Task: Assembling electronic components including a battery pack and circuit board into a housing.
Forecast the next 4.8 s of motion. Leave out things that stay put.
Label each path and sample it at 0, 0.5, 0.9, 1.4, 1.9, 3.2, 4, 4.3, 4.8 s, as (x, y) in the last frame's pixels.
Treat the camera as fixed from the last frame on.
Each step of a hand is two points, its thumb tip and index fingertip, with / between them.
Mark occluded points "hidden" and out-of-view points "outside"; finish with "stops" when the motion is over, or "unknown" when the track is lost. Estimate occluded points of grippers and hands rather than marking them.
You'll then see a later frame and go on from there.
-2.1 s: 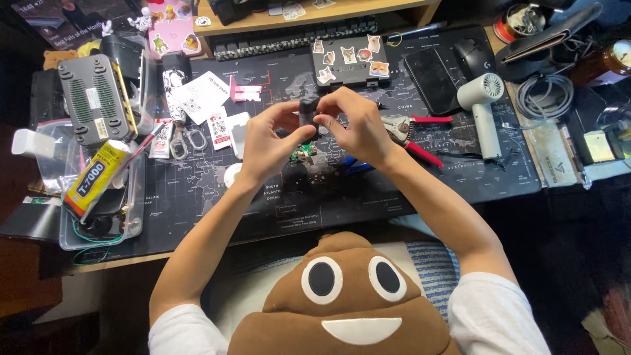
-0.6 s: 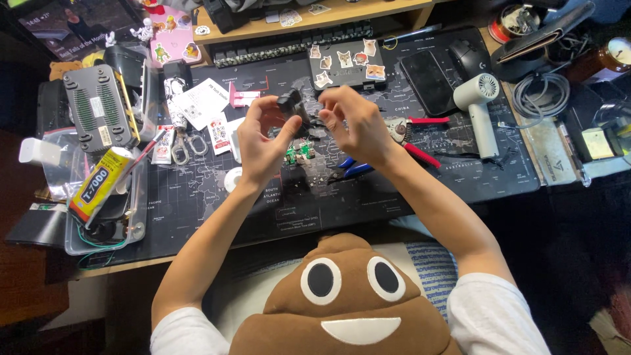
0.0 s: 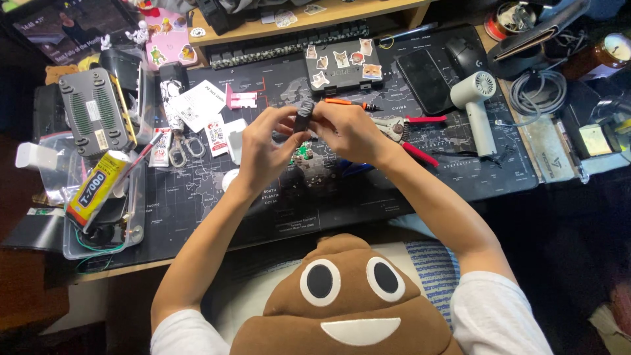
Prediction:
black two-cell battery pack: (304, 116) (307, 127) (306, 131) (295, 115) (298, 120) (298, 133) (303, 134) stops
left hand: (312, 132)/(300, 110) (307, 131)/(302, 113) (309, 131)/(307, 114) (302, 124)/(289, 107) (296, 122)/(292, 106) (296, 122)/(299, 120) (300, 126)/(302, 128) stops
right hand: (308, 122)/(315, 122) (316, 124)/(318, 130) (315, 126)/(320, 135) (301, 131)/(304, 122) (310, 122)/(310, 122) (301, 128)/(301, 125) (311, 129)/(302, 116) stops

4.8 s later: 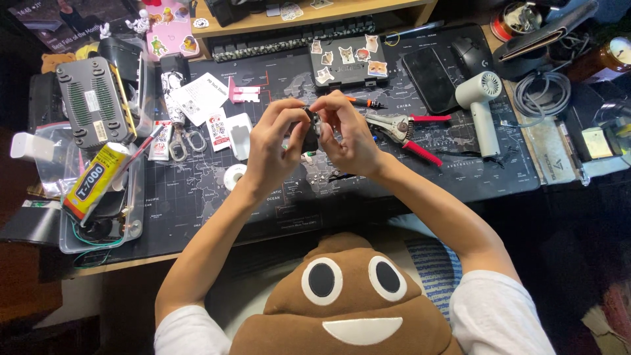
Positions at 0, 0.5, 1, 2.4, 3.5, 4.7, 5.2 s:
black two-cell battery pack: (310, 132) (312, 131) (310, 134) (308, 139) (303, 135) (302, 133) (282, 125)
left hand: (303, 119)/(307, 122) (307, 122)/(311, 126) (303, 121)/(308, 125) (306, 127)/(305, 131) (299, 119)/(298, 124) (295, 120)/(297, 122) (274, 106)/(274, 108)
right hand: (322, 123)/(310, 108) (327, 123)/(325, 111) (332, 120)/(323, 120) (318, 134)/(322, 139) (312, 127)/(314, 127) (315, 138)/(329, 154) (312, 149)/(323, 164)

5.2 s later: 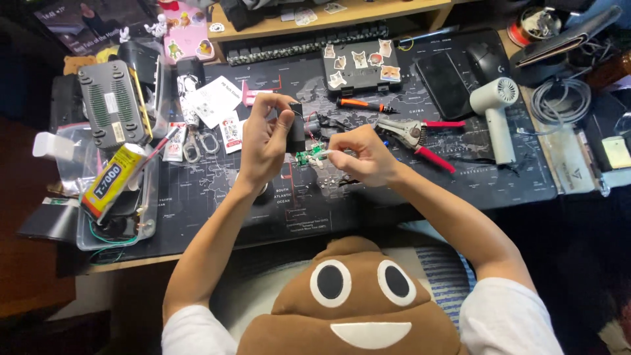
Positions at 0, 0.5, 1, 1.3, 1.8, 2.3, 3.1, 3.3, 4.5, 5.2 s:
black two-cell battery pack: (296, 128) (301, 116) (295, 113) (297, 115) (290, 111) (284, 105) (225, 82) (264, 104) (324, 137) (318, 131)
left hand: (289, 109)/(289, 111) (322, 150)/(295, 90) (317, 140)/(287, 81) (319, 141)/(290, 83) (313, 132)/(281, 86) (308, 119)/(268, 86) (256, 92)/(204, 69) (294, 124)/(231, 70) (334, 148)/(334, 126) (312, 134)/(324, 126)
right hand: (325, 153)/(336, 168) (343, 128)/(347, 146) (343, 126)/(341, 129) (333, 131)/(333, 98) (332, 127)/(331, 129) (345, 114)/(341, 118) (365, 109)/(352, 121) (333, 136)/(336, 131) stops

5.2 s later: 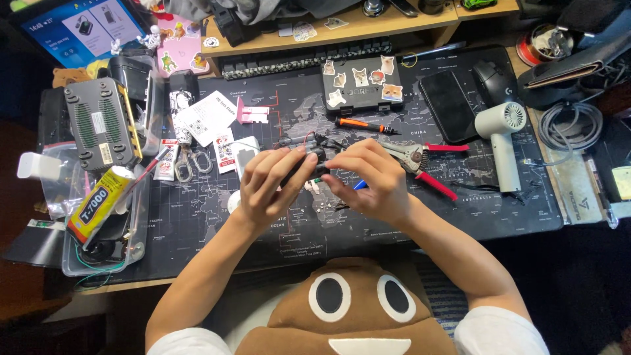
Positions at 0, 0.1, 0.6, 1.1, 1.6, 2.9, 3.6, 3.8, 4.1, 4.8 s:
black two-cell battery pack: (311, 165) (310, 164) (310, 164) (312, 164) (300, 154) (314, 157) (307, 159) (309, 158) (311, 159) (302, 171)
left hand: (304, 166)/(317, 158) (305, 162)/(317, 156) (305, 161)/(322, 152) (310, 158)/(324, 153) (301, 153)/(315, 147) (305, 164)/(325, 159) (305, 157)/(322, 154) (305, 158)/(322, 156) (306, 159)/(322, 157) (315, 168)/(313, 163)
right hand: (325, 173)/(328, 166) (327, 167)/(327, 166) (332, 155)/(332, 160) (333, 155)/(337, 158) (325, 152)/(325, 148) (331, 147)/(332, 151) (328, 148)/(327, 147) (327, 147)/(326, 149) (329, 147)/(328, 152) (334, 166)/(317, 166)

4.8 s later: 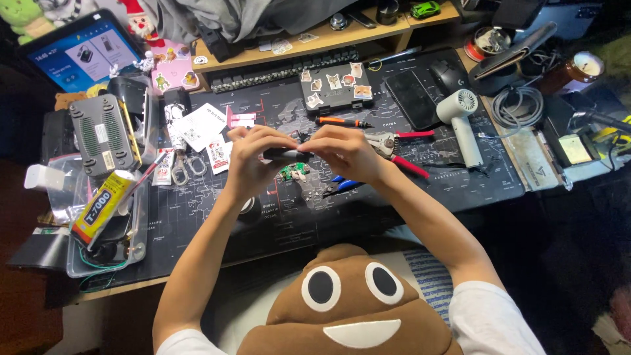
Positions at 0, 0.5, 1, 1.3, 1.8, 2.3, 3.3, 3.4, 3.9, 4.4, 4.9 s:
black two-cell battery pack: (286, 155) (289, 177) (292, 183) (287, 175) (282, 169) (252, 136) (293, 154) (293, 154) (296, 158) (302, 164) (301, 164)
left hand: (298, 154)/(295, 148) (301, 190)/(301, 173) (302, 201)/(303, 181) (296, 193)/(297, 174) (293, 186)/(291, 166) (270, 156)/(266, 138) (302, 164)/(295, 146) (304, 163)/(295, 147) (304, 158)/(300, 152) (305, 175)/(306, 157) (303, 173)/(306, 156)
right hand: (312, 147)/(298, 147) (306, 175)/(304, 178) (308, 183)/(309, 184) (316, 180)/(315, 185) (302, 167)/(297, 164) (325, 167)/(322, 166) (308, 150)/(303, 142) (309, 150)/(303, 144) (310, 160)/(307, 149) (313, 173)/(303, 146) (311, 174)/(296, 144)

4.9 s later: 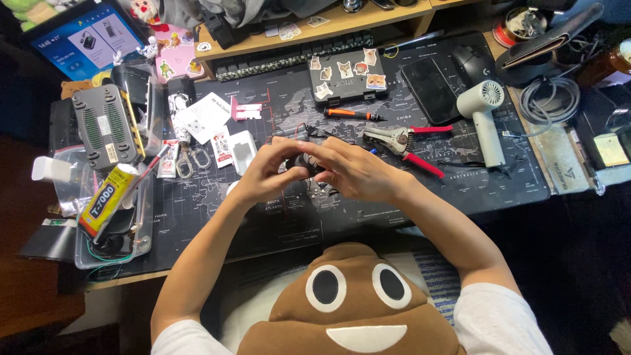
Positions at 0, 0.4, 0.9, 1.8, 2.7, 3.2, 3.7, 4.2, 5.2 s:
black two-cell battery pack: (306, 163) (301, 168) (294, 169) (269, 154) (281, 181) (255, 147) (245, 130) (271, 136) (296, 153)
left hand: (309, 171)/(312, 153) (306, 174)/(311, 157) (301, 186)/(309, 171) (264, 157)/(270, 133) (275, 184)/(292, 170) (265, 163)/(271, 143) (257, 140)/(239, 120) (282, 139)/(268, 122) (300, 160)/(294, 142)
right hand: (316, 174)/(300, 143) (323, 175)/(306, 138) (309, 185)/(278, 178) (308, 161)/(277, 148) (295, 190)/(296, 190) (311, 199)/(307, 199) (313, 164)/(319, 165) (313, 128)/(307, 132) (296, 156)/(293, 140)

